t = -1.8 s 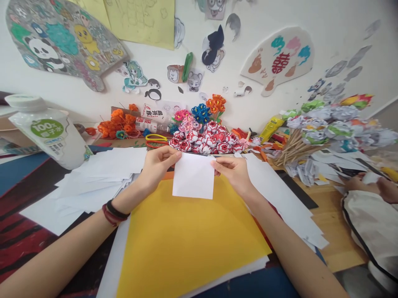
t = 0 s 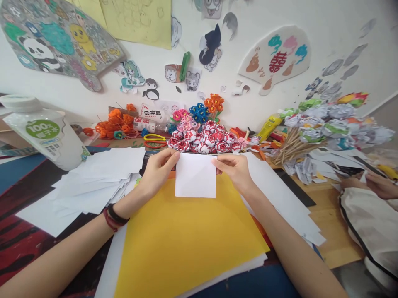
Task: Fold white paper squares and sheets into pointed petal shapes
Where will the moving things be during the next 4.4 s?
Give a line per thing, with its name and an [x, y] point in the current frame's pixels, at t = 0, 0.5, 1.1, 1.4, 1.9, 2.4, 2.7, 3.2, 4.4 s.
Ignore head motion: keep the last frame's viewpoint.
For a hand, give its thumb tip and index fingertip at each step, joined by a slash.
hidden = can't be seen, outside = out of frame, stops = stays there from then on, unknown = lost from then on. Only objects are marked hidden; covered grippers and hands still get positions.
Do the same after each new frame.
folded white paper: [196, 175] [199, 172] [200, 170] [201, 168] [201, 166] [203, 164] [205, 163] [206, 158] [209, 199]
left hand: [180, 155]/[179, 164] [183, 159]/[176, 171] [183, 160]/[178, 172] [184, 161]/[179, 173] [183, 161]/[178, 172] [184, 163]/[178, 174] [184, 165]/[179, 175] [183, 165]/[180, 175] [195, 173]/[193, 178]
right hand: [213, 162]/[214, 166] [217, 159]/[217, 163] [219, 158]/[219, 162] [220, 156]/[220, 162] [221, 156]/[221, 162] [222, 154]/[222, 161] [224, 153]/[225, 159] [225, 152]/[225, 156] [206, 173]/[205, 174]

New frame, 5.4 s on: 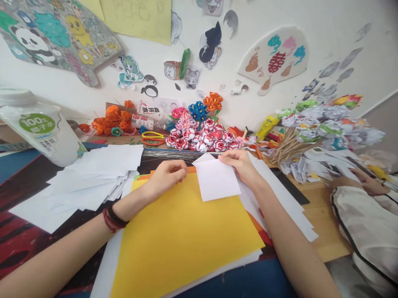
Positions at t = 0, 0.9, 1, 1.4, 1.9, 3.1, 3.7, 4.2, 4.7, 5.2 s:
folded white paper: [218, 180] [199, 203] [198, 205] [195, 204] [185, 177] [198, 209] [198, 211] [198, 209] [215, 187] [208, 191]
left hand: [188, 173]/[186, 178] [194, 175]/[188, 184] [194, 177]/[188, 186] [191, 173]/[186, 181] [178, 155]/[173, 162] [196, 179]/[195, 183] [195, 181]/[190, 190] [195, 180]/[185, 186] [193, 181]/[184, 187] [193, 168]/[191, 178]
right hand: [220, 158]/[221, 161] [202, 180]/[199, 181] [200, 182]/[199, 184] [203, 181]/[204, 184] [212, 164]/[211, 169] [197, 178]/[198, 182] [196, 180]/[196, 184] [197, 175]/[198, 180] [215, 162]/[217, 164] [209, 165]/[210, 168]

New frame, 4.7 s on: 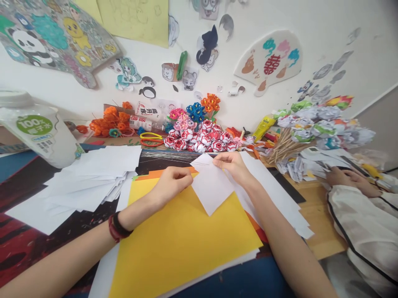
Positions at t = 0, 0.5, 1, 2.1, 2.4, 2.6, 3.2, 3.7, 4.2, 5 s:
folded white paper: [213, 187] [206, 191] [203, 210] [207, 176] [204, 200] [203, 200] [203, 210] [222, 172] [204, 181] [206, 175]
left hand: [191, 180]/[182, 186] [191, 168]/[189, 178] [195, 181]/[186, 188] [198, 166]/[195, 178] [202, 175]/[202, 184] [199, 175]/[199, 184] [195, 179]/[190, 188] [192, 181]/[186, 189] [190, 167]/[188, 173] [182, 158]/[183, 163]
right hand: [213, 162]/[214, 164] [207, 165]/[207, 168] [195, 180]/[197, 183] [207, 186]/[199, 179] [198, 169]/[196, 167] [198, 171]/[197, 175] [195, 175]/[195, 180] [226, 150]/[225, 155] [212, 162]/[209, 166] [214, 164]/[214, 170]

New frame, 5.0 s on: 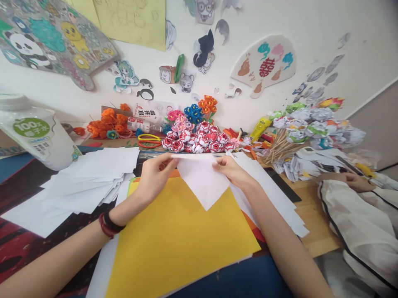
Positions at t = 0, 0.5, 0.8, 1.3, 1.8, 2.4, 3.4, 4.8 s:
folded white paper: [203, 175] [193, 171] [199, 182] [198, 181] [200, 201] [192, 204] [183, 191] [195, 163]
left hand: [179, 160]/[180, 165] [175, 159]/[165, 154] [188, 169]/[188, 160] [194, 169]/[192, 171] [197, 177]/[194, 181] [193, 175]/[188, 185] [182, 162]/[181, 170] [193, 173]/[191, 164]
right hand: [211, 165]/[211, 171] [205, 170]/[200, 167] [203, 169]/[197, 164] [212, 159]/[209, 156] [203, 174]/[203, 175] [196, 180]/[196, 181] [203, 175]/[203, 179] [203, 160]/[194, 169]

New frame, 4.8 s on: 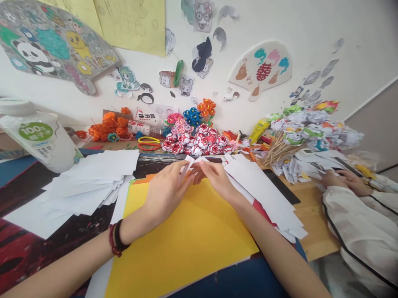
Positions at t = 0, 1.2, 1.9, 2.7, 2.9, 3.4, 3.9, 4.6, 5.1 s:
folded white paper: [193, 166] [189, 214] [175, 182] [192, 212] [192, 213] [174, 176] [179, 179] [196, 177] [187, 186]
left hand: [191, 175]/[190, 166] [197, 176]/[192, 187] [177, 155]/[173, 160] [195, 179]/[193, 188] [195, 178]/[192, 187] [166, 152]/[164, 157] [174, 156]/[170, 158] [176, 175]/[188, 162] [171, 173]/[181, 169]
right hand: [201, 162]/[192, 171] [196, 181]/[199, 187] [204, 176]/[206, 183] [195, 180]/[198, 185] [196, 182]/[198, 186] [206, 179]/[209, 184] [197, 173]/[199, 180] [206, 163]/[208, 169] [218, 143]/[212, 136]

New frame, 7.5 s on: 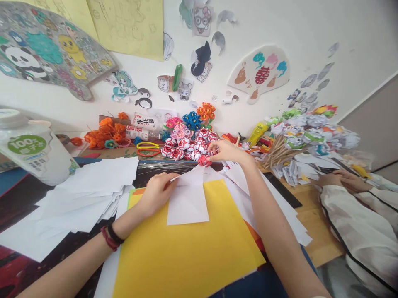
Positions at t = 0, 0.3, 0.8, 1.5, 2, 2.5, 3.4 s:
folded white paper: [187, 196] [187, 196] [187, 196] [193, 185] [191, 182] [193, 220] [194, 224]
red and white ribbon flower: [203, 160] [203, 163] [216, 140] hidden hidden hidden hidden
left hand: [177, 180]/[182, 179] [177, 180]/[181, 180] [176, 180]/[181, 179] [172, 173]/[172, 179] [169, 166]/[172, 171] [194, 190]/[195, 193] [194, 193]/[195, 199]
right hand: [209, 159]/[210, 152] [207, 170]/[204, 161] [213, 146]/[214, 134] [197, 163]/[193, 159] [203, 176]/[199, 171] [198, 195]/[196, 198] [198, 196]/[198, 202]

